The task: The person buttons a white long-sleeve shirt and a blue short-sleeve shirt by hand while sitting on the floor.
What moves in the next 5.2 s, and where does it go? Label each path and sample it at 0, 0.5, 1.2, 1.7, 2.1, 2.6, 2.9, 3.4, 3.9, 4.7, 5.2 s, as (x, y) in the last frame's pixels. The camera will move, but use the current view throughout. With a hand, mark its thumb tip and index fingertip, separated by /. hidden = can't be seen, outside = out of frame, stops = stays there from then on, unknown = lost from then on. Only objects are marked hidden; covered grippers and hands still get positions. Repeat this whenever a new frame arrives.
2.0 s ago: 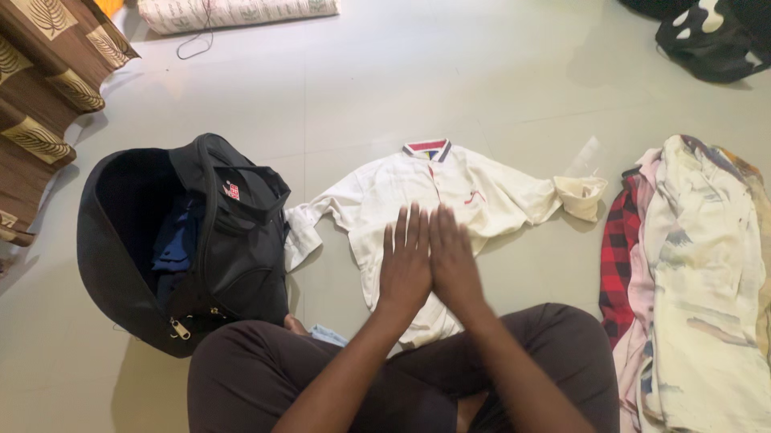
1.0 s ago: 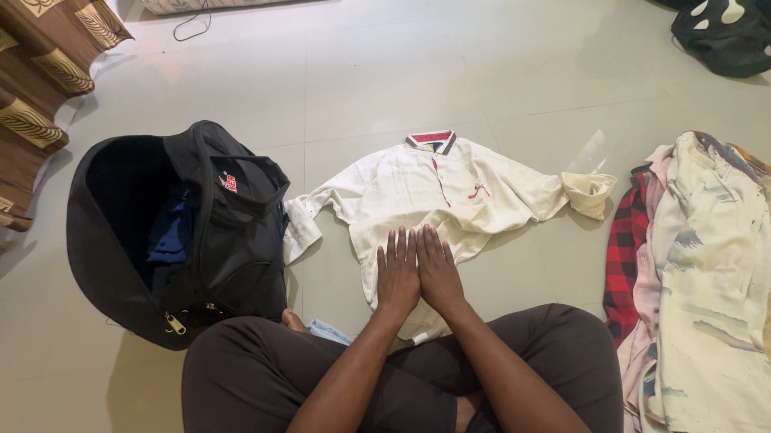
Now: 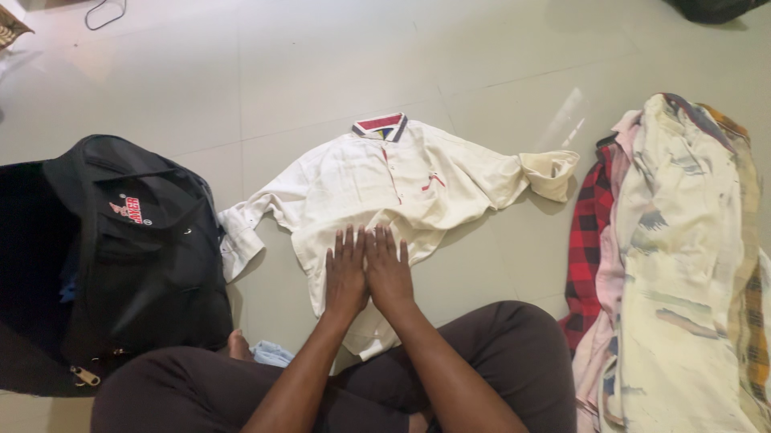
white long-sleeve shirt with red trim: (388, 212) (388, 212) (384, 217) (371, 227) (376, 229) (377, 227) (372, 222) (363, 207) (359, 192) (356, 198) (361, 201)
left hand: (365, 269)/(359, 229) (325, 293)/(314, 273) (315, 246)/(313, 241) (306, 256)/(295, 258) (309, 278)/(304, 263) (336, 259)/(318, 227) (342, 259)/(312, 226) (337, 229)/(309, 203) (332, 208)/(304, 192) (311, 242)/(314, 234) (289, 256)/(286, 255)
right hand: (372, 265)/(370, 231) (462, 250)/(471, 248) (445, 224)/(447, 229) (451, 238)/(460, 237) (468, 249)/(470, 244) (494, 198)/(505, 180) (494, 182)/(508, 162) (395, 217)/(409, 189) (404, 179)/(415, 165) (446, 226)/(447, 220) (483, 238)/(491, 227)

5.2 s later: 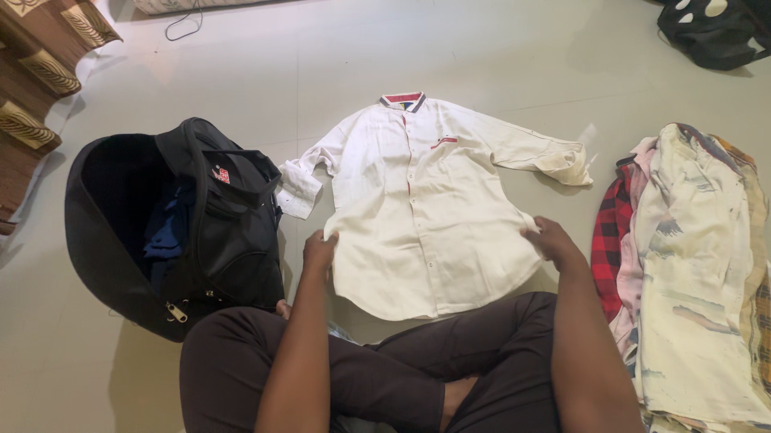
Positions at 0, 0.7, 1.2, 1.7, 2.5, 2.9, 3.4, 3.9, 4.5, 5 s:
white long-sleeve shirt with red trim: (411, 190) (412, 172) (408, 154) (403, 179) stops
left hand: (338, 235)/(333, 236) (383, 222)/(367, 196) (379, 192)/(366, 168) (381, 241)/(368, 228) (410, 256)/(412, 258) (409, 260)/(407, 249) (415, 257)/(411, 248) (417, 247)/(411, 250) stops
right hand: (517, 235)/(524, 228) (459, 207)/(467, 185) (454, 178)/(461, 157) (450, 225)/(451, 221) (410, 267)/(424, 256) (417, 261)/(420, 261) (423, 249)/(422, 250) stops

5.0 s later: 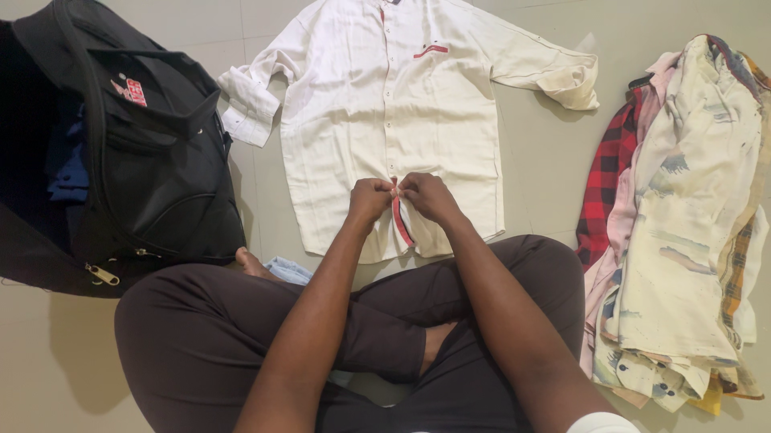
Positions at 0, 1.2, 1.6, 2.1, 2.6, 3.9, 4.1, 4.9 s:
left hand: (394, 194)/(394, 192) (401, 209)/(384, 188) (368, 189)/(364, 184) (358, 208)/(351, 191) (363, 225)/(324, 179) (387, 184)/(388, 181) (387, 184)/(389, 178) (396, 188)/(392, 172)
right hand: (402, 192)/(403, 190) (408, 224)/(422, 193) (445, 211)/(449, 186) (418, 194)/(430, 196) (430, 211)/(444, 156) (397, 189)/(405, 178) (397, 192)/(406, 178) (403, 179)/(406, 181)

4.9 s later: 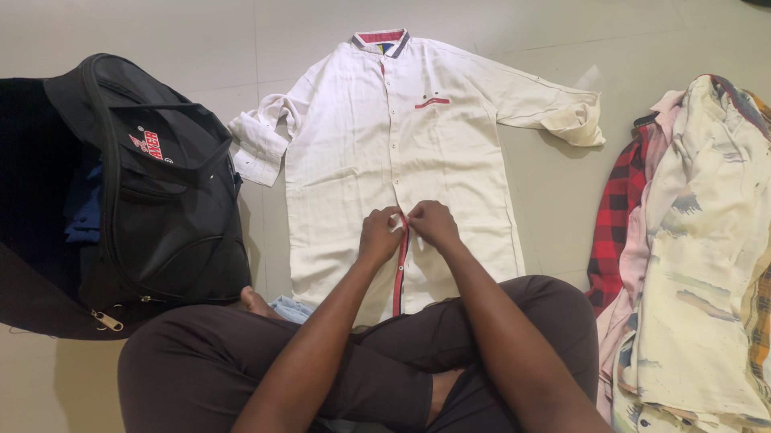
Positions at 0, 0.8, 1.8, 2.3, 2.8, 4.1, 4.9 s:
left hand: (402, 229)/(399, 213) (402, 223)/(400, 223) (410, 230)/(404, 221) (403, 227)/(400, 222) (389, 220)/(378, 215) (380, 217)/(360, 188) (385, 242)/(351, 196)
right hand: (409, 221)/(413, 222) (409, 220)/(411, 218) (409, 219)/(410, 220) (412, 230)/(416, 218) (425, 216)/(425, 210) (425, 206)/(439, 182) (419, 230)/(447, 180)

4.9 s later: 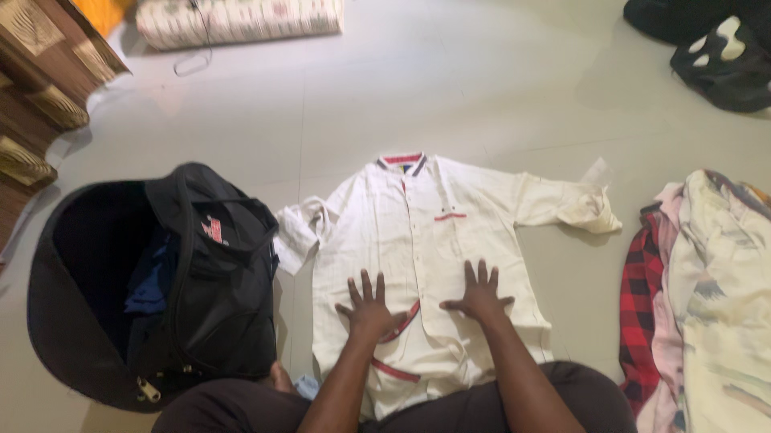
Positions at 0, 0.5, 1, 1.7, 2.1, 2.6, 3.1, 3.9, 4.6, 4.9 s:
white long-sleeve shirt with red trim: (416, 260) (420, 269) (421, 270) (420, 270) (421, 271) (421, 271) (420, 270) (418, 280) (419, 283) (419, 288)
left hand: (408, 320)/(378, 274) (412, 296)/(407, 290) (420, 303)/(421, 296) (425, 307)/(421, 305) (423, 306)/(420, 305) (423, 307)/(422, 304) (421, 312)/(418, 302) (392, 324)/(392, 320) (406, 309)/(373, 272) (416, 317)/(382, 272)
right hand: (441, 309)/(468, 261) (439, 298)/(446, 290) (425, 311)/(436, 305) (431, 304)/(432, 302) (428, 304)/(431, 302) (428, 304)/(432, 309) (433, 303)/(438, 303) (448, 339)/(448, 334) (454, 311)/(477, 271) (439, 311)/(466, 263)

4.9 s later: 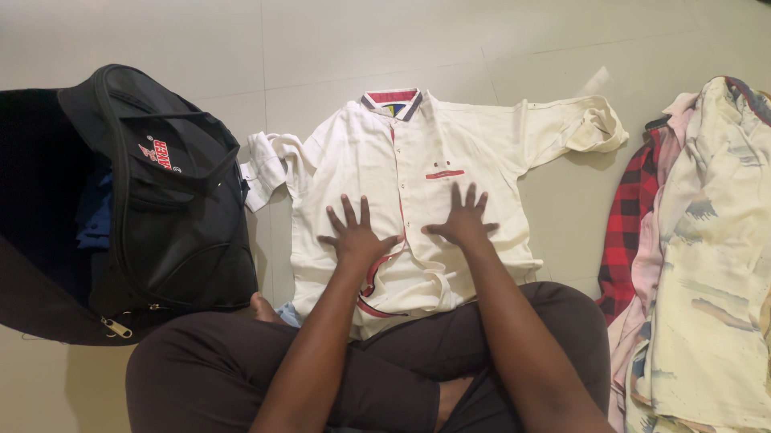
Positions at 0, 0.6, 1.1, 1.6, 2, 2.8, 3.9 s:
left hand: (400, 242)/(363, 196) (403, 231)/(398, 227) (405, 238)/(404, 223) (410, 235)/(407, 217) (408, 231)/(407, 226) (410, 229)/(408, 227) (414, 237)/(408, 229)
right hand: (425, 234)/(455, 184) (416, 228)/(423, 221) (411, 248)/(417, 230) (417, 228)/(423, 225) stops

